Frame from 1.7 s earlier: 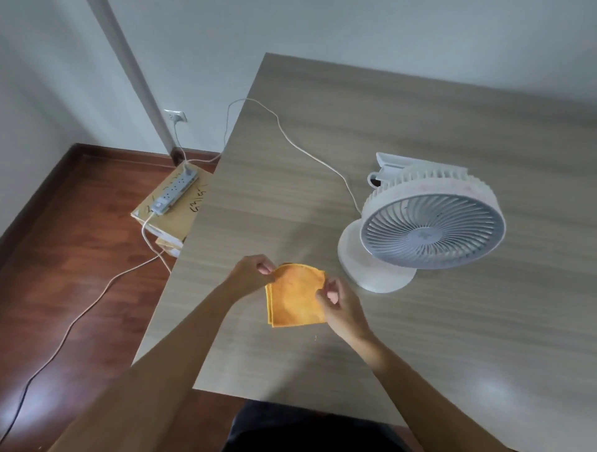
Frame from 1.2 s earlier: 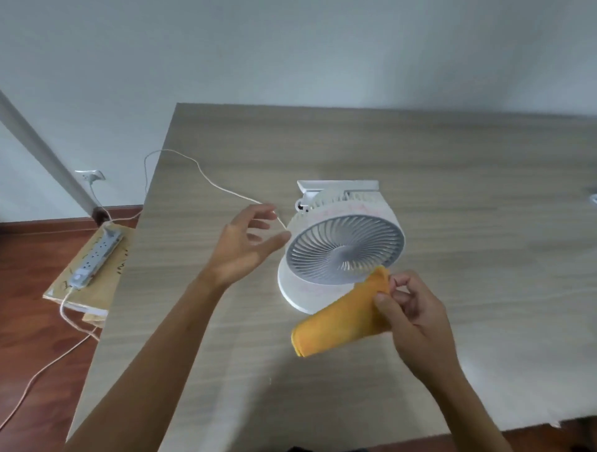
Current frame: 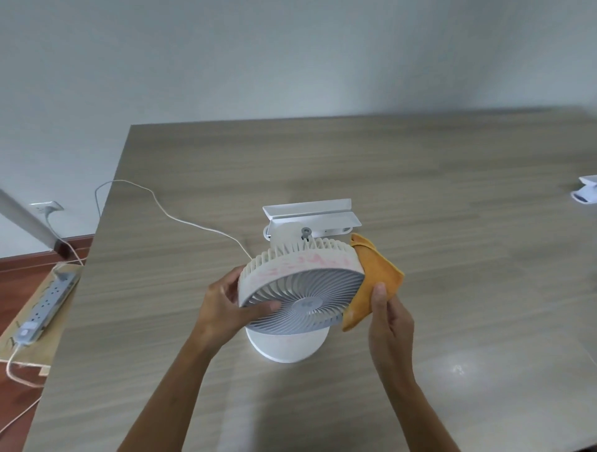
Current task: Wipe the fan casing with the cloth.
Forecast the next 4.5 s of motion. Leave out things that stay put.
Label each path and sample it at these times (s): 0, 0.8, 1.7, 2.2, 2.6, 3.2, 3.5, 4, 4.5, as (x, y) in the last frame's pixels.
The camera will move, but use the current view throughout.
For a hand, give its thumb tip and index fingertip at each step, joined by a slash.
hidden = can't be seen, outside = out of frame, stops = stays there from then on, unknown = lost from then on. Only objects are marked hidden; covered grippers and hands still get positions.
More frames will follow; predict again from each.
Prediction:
orange cloth: (371, 278) (293, 256) (374, 293) (369, 273) (344, 259) (287, 265) (283, 283) (269, 273) (260, 295)
left hand: (277, 310)/(264, 271) (276, 315)/(265, 284) (277, 314)/(265, 276) (276, 315)/(264, 278) (276, 315)/(264, 279) (263, 311)/(258, 304) (247, 337)/(215, 247) (330, 264)/(319, 240) (235, 274)/(251, 255)
right hand: (379, 285)/(361, 308) (270, 284)/(270, 263) (378, 294)/(362, 293) (376, 278)/(357, 301) (345, 274)/(340, 259) (254, 293)/(258, 270) (325, 271)/(328, 227) (353, 253)/(334, 249) (358, 255)/(339, 248)

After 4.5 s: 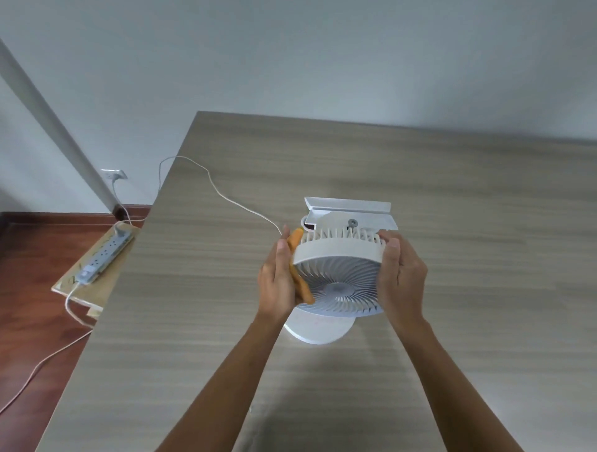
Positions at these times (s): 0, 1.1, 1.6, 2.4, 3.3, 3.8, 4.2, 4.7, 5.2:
orange cloth: (298, 266) (278, 269) (295, 265) (305, 326) (302, 267) (312, 256) (330, 249) (384, 269) (355, 317)
left hand: (281, 239)/(296, 228) (332, 233)/(315, 208) (317, 241)/(320, 222) (287, 280)/(309, 283) (379, 245)/(354, 211) (270, 259)/(262, 217) (306, 297)/(298, 269) (303, 292)/(299, 259) (304, 293)/(298, 258)
right hand: (397, 241)/(379, 235) (397, 252)/(380, 240) (396, 254)/(378, 241) (390, 252)/(374, 241) (389, 257)/(373, 255) (349, 225)/(353, 192) (292, 249)/(298, 240) (410, 262)/(397, 241) (374, 292)/(359, 283)

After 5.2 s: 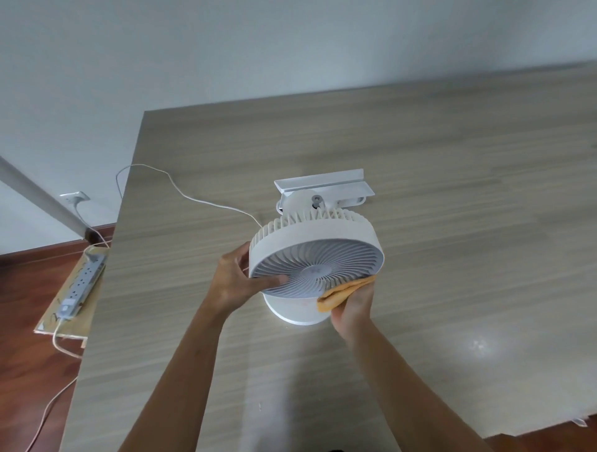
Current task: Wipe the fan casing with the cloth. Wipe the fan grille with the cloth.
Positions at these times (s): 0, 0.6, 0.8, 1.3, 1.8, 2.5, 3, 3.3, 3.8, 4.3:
orange cloth: (343, 293) (372, 273) (373, 240) (343, 238) (439, 267) (401, 340) (441, 299) (444, 257) (354, 260) (351, 249)
left hand: (284, 282)/(273, 248) (293, 284)/(282, 255) (295, 287)/(283, 256) (298, 293)/(284, 269) (310, 296)/(285, 254) (324, 344)/(271, 290) (327, 308)/(261, 244) (346, 286)/(298, 215) (326, 279)/(308, 241) (338, 281)/(313, 236)
right hand: (357, 264)/(341, 258) (396, 255)/(376, 250) (396, 228)/(379, 209) (296, 236)/(297, 224) (489, 251)/(460, 248) (419, 336)/(405, 318) (459, 284)/(456, 281) (462, 240)/(454, 239) (354, 261)/(346, 239) (348, 246)/(330, 234)

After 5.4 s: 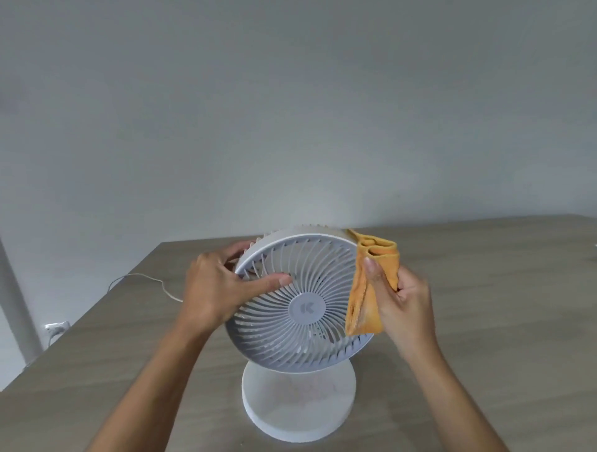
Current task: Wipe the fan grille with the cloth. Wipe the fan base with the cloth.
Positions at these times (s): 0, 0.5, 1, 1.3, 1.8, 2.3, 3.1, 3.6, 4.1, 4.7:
orange cloth: (370, 284) (364, 341) (365, 274) (362, 345) (385, 374) (368, 356) (328, 351) (319, 358) (323, 367) (313, 384)
left hand: (288, 281)/(266, 246) (283, 276)/(259, 250) (287, 277)/(262, 251) (290, 274)/(264, 252) (270, 309)/(215, 238) (290, 428)/(260, 344) (293, 433)/(264, 349) stops
right hand: (364, 259)/(369, 291) (371, 314)/(363, 343) (356, 240)/(348, 253) (372, 314)/(366, 348) (402, 339)/(387, 350) (372, 318)/(362, 318) (325, 345)/(327, 346) (327, 358)/(338, 373) (332, 372)/(337, 385) (314, 396)/(305, 394)

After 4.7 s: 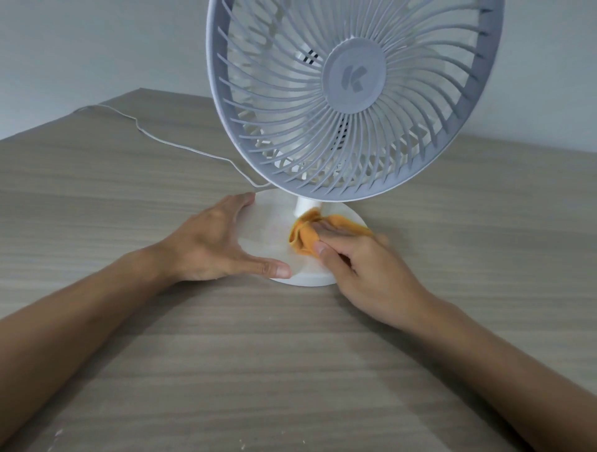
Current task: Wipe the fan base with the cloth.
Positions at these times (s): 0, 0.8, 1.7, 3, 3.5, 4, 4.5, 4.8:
orange cloth: (319, 233) (308, 236) (336, 248) (290, 227) (312, 252) (284, 214) (314, 255) (337, 253)
left hand: (292, 276)/(262, 192) (286, 277)/(262, 192) (300, 243)/(304, 231) (294, 225)/(293, 210) (312, 242)/(315, 219) (280, 204)/(279, 211) (314, 256)/(316, 215) (343, 246)/(337, 204)
right hand: (319, 243)/(305, 245) (315, 249)/(301, 249) (386, 222)/(358, 224) (346, 283)/(350, 231) (351, 283)/(348, 234) (347, 283)/(350, 232) (346, 279)/(351, 236) (369, 271)/(361, 230)

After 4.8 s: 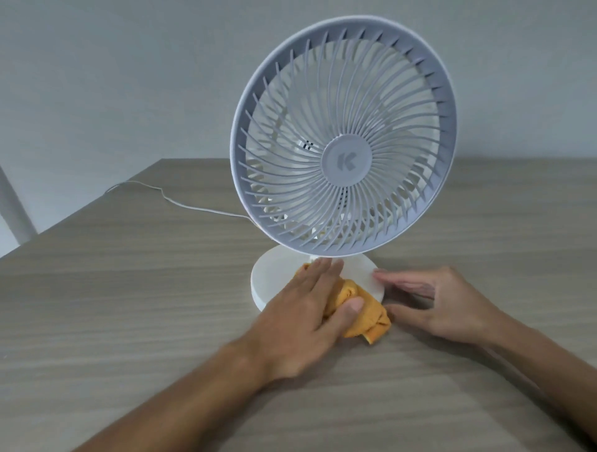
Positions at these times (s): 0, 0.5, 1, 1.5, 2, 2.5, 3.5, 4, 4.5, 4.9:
orange cloth: (353, 304) (323, 298) (353, 257) (339, 290) (360, 280) (353, 264) (335, 299) (285, 252) (279, 278) (227, 302)
left hand: (357, 298)/(348, 256) (276, 275)/(266, 248) (275, 273)/(270, 254) (274, 274)/(265, 251) (273, 273)/(265, 250) (271, 273)/(263, 251) (341, 306)/(331, 292) (282, 250)/(284, 249) (283, 283)/(293, 260) (231, 309)/(236, 277)
right hand: (386, 316)/(372, 277) (324, 316)/(307, 294) (352, 254)/(342, 243) (341, 309)/(325, 295) (368, 295)/(354, 282) (359, 269)/(347, 263) (384, 263)/(355, 280) (359, 328)/(353, 281) (364, 328)/(358, 282) (364, 329)/(360, 281)

